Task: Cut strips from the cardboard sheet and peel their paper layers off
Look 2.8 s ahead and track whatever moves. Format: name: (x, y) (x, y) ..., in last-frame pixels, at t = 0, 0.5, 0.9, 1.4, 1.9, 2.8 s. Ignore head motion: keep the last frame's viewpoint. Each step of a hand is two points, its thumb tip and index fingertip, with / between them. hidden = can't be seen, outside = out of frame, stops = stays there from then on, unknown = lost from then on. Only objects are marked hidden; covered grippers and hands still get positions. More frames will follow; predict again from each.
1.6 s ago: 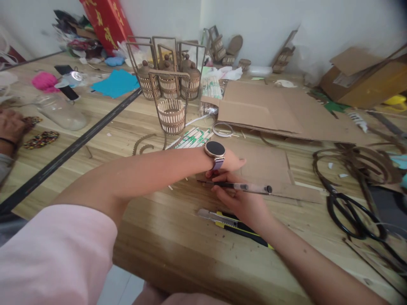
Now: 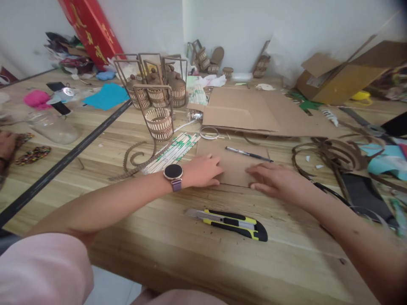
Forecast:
yellow and black utility knife: (229, 223) (229, 223) (229, 223) (223, 222) (278, 240) (284, 255)
left hand: (218, 184)/(219, 173) (217, 170)/(220, 166) (215, 180)/(217, 173) stops
right hand: (251, 181)/(247, 172) (256, 177)/(251, 169) (256, 188)/(252, 180) (227, 231)/(222, 219) (264, 220)/(258, 224) (265, 237)/(251, 226)

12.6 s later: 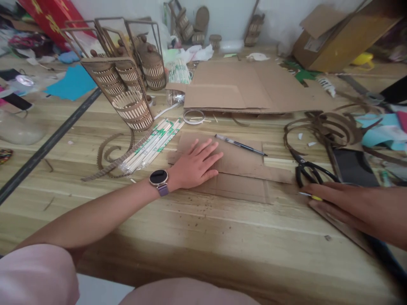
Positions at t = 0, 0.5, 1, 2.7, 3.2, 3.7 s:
yellow and black utility knife: hidden hidden (224, 184) (216, 186) (234, 187) (242, 183)
left hand: (216, 172)/(221, 155) (213, 165)/(214, 152) stops

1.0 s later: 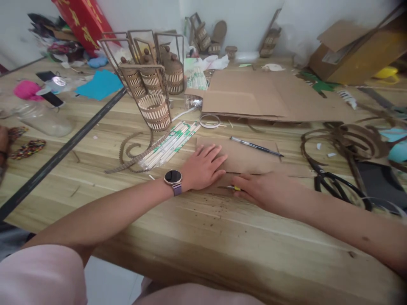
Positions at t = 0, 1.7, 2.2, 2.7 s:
yellow and black utility knife: (238, 188) (229, 189) (248, 191) (257, 188)
right hand: (237, 190)/(239, 189) (252, 189)/(239, 194) (274, 191)/(258, 197) (246, 190)/(253, 195)

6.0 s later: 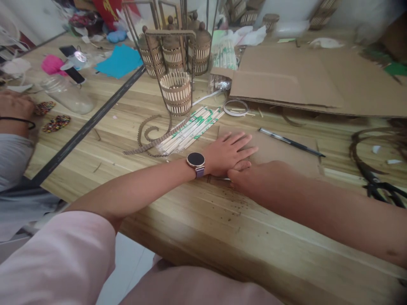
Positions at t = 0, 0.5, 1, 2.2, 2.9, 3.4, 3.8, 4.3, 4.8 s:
yellow and black utility knife: (230, 180) hidden hidden (225, 179) (246, 184) (226, 180) (225, 180) (220, 178) (246, 184)

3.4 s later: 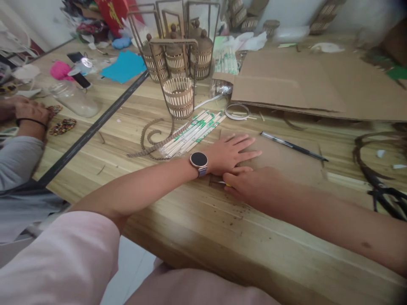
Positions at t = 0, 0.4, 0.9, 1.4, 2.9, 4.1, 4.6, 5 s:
yellow and black utility knife: (227, 184) (225, 183) (221, 182) (247, 188) hidden (321, 176) stops
cardboard piece with a narrow tab: (277, 156) (275, 156) (276, 156) (275, 158) (268, 160) (266, 155) stops
small cardboard sheet with a drawn line: (218, 182) (218, 182) (218, 182) (218, 182) (218, 182) (265, 180) (264, 182) (262, 182)
left hand: (247, 169)/(258, 153) (247, 169)/(258, 153) (243, 168)/(258, 153) (250, 172)/(257, 153) (249, 172)/(255, 151) (214, 173)/(215, 166) (217, 183)/(218, 168) (213, 181)/(216, 162)
right hand: (229, 184)/(234, 186) (229, 183)/(234, 187) (239, 182)/(236, 189) (254, 191)/(255, 192) unknown

